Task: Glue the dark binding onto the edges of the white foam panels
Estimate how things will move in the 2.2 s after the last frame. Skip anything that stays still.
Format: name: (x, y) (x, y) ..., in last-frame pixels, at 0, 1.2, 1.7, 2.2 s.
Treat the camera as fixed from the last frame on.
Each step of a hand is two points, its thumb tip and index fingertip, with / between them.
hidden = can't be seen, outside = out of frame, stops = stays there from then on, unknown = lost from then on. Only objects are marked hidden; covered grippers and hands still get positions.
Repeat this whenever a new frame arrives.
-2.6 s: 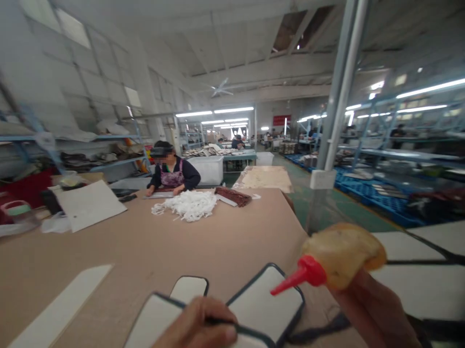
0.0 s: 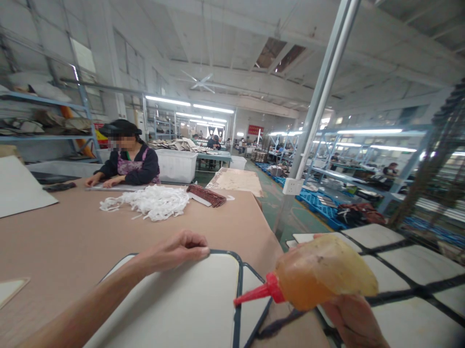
glue squeeze bottle with red nozzle: (320, 272) hidden hidden (325, 280)
white foam panel with dark binding: (182, 304) (176, 303) (183, 289) (196, 277)
left hand: (212, 251)/(200, 262) (204, 241)/(197, 251) (198, 233)/(192, 242) (198, 234)/(191, 245)

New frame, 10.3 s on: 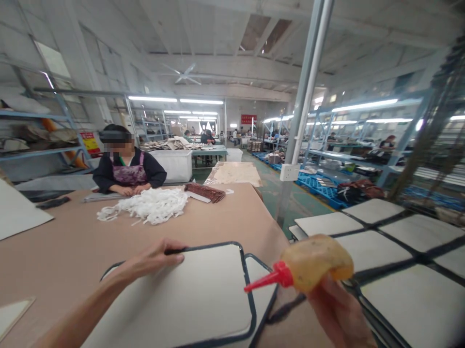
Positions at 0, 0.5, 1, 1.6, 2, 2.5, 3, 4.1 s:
glue squeeze bottle with red nozzle: hidden (312, 252) (316, 270) (322, 277) (327, 274) (326, 282) (321, 277) (306, 283)
white foam panel with dark binding: (185, 298) (175, 313) (166, 316) (163, 316) (164, 310) (177, 298) (189, 295) (189, 303)
left hand: (187, 258)/(194, 257) (182, 264)/(195, 262) (178, 261)/(190, 257) (176, 261)/(191, 258) (174, 259)/(189, 253) (175, 258)/(186, 251) (182, 264)/(191, 258) (186, 267)/(197, 265)

